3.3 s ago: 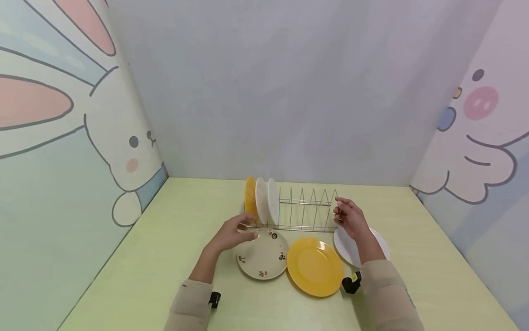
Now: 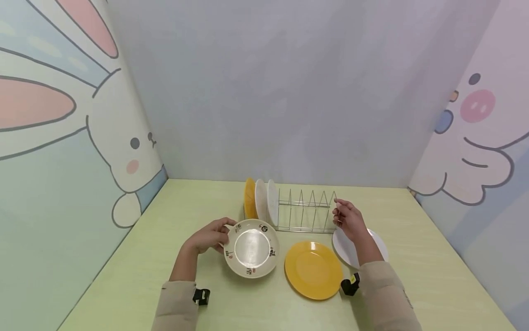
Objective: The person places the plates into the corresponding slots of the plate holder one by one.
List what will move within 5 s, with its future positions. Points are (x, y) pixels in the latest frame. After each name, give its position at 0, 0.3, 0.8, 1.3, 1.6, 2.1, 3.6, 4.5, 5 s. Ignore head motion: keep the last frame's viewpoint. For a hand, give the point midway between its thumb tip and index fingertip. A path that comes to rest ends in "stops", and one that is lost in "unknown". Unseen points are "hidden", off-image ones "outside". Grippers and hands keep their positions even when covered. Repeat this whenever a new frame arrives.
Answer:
cream patterned plate: (251, 248) (256, 245) (265, 236) (268, 218) (269, 207) (269, 195) (280, 192) (286, 200) (284, 200)
left hand: (231, 237) (236, 234) (243, 228) (244, 217) (246, 213) (253, 205) (277, 203) (284, 211) (283, 214)

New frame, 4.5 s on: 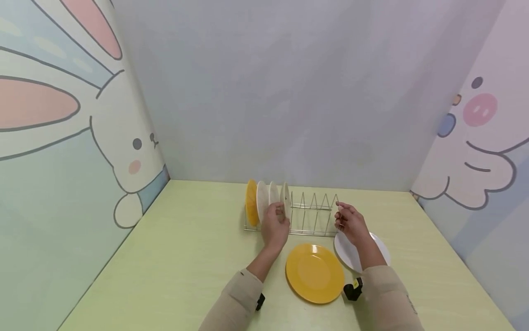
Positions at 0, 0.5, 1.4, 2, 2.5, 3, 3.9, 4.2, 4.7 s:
yellow plate: (315, 273) (315, 273) (315, 273) (315, 273) (315, 273) (316, 274) (307, 261) (306, 257) (303, 240)
left hand: (286, 213) (284, 216) (292, 238) (295, 254) (296, 260) (297, 261) (289, 247) (288, 242) (282, 233)

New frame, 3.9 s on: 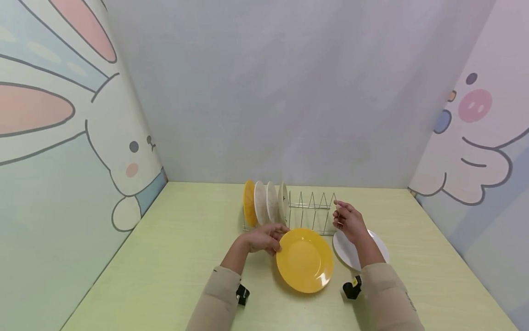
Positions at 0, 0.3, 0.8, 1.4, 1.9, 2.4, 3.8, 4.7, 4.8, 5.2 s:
yellow plate: (305, 260) (304, 255) (301, 238) (294, 221) (288, 210) (282, 197) (293, 200) stops
left hand: (287, 246) (286, 242) (280, 232) (273, 220) (267, 211) (268, 202) (289, 208) (293, 210) stops

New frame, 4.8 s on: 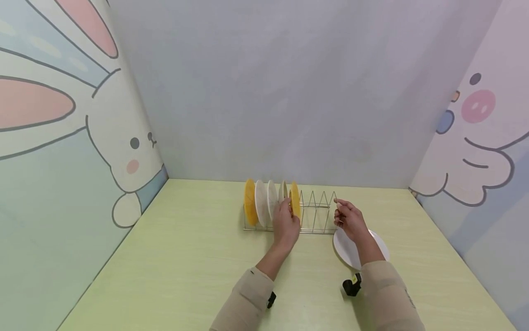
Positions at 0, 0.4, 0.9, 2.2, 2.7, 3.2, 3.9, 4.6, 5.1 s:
left hand: (294, 209) (295, 208) (295, 209) (325, 238) (331, 241) (339, 243) (342, 248) (340, 248) (341, 240)
right hand: (339, 204) (339, 204) (339, 203) (358, 226) (383, 231) (404, 232) (418, 238) (420, 237) (422, 233)

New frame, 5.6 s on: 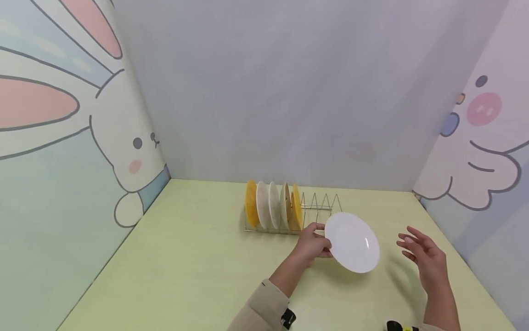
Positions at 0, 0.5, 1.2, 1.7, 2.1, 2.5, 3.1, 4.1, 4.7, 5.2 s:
plain white plate: (351, 243) (343, 235) (325, 224) (312, 213) (306, 203) (301, 197) (300, 195) (309, 203) (309, 204) (308, 211)
left hand: (333, 241) (325, 235) (306, 225) (295, 216) (290, 208) (287, 203) (293, 200) (311, 214) (313, 217) (303, 214)
right hand: (412, 237) (393, 229) (360, 220) (348, 213) (343, 206) (342, 207) (342, 208) (342, 209) (342, 209) (353, 210)

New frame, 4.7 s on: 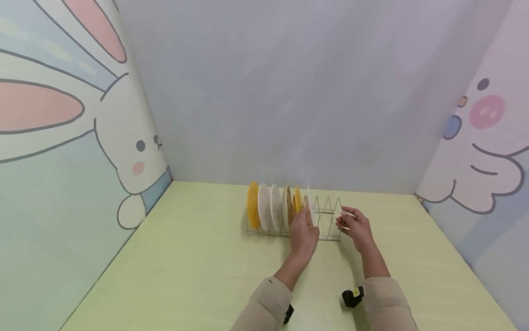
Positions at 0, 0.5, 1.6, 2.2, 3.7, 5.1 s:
wire plate rack: (320, 221) (320, 221) (320, 221) (293, 220) (295, 228) (295, 231)
left hand: (315, 220) (305, 216) (238, 199) (244, 205) (245, 213) (250, 204)
right hand: (344, 211) (355, 213) (350, 206) (348, 207) (355, 204) (347, 220)

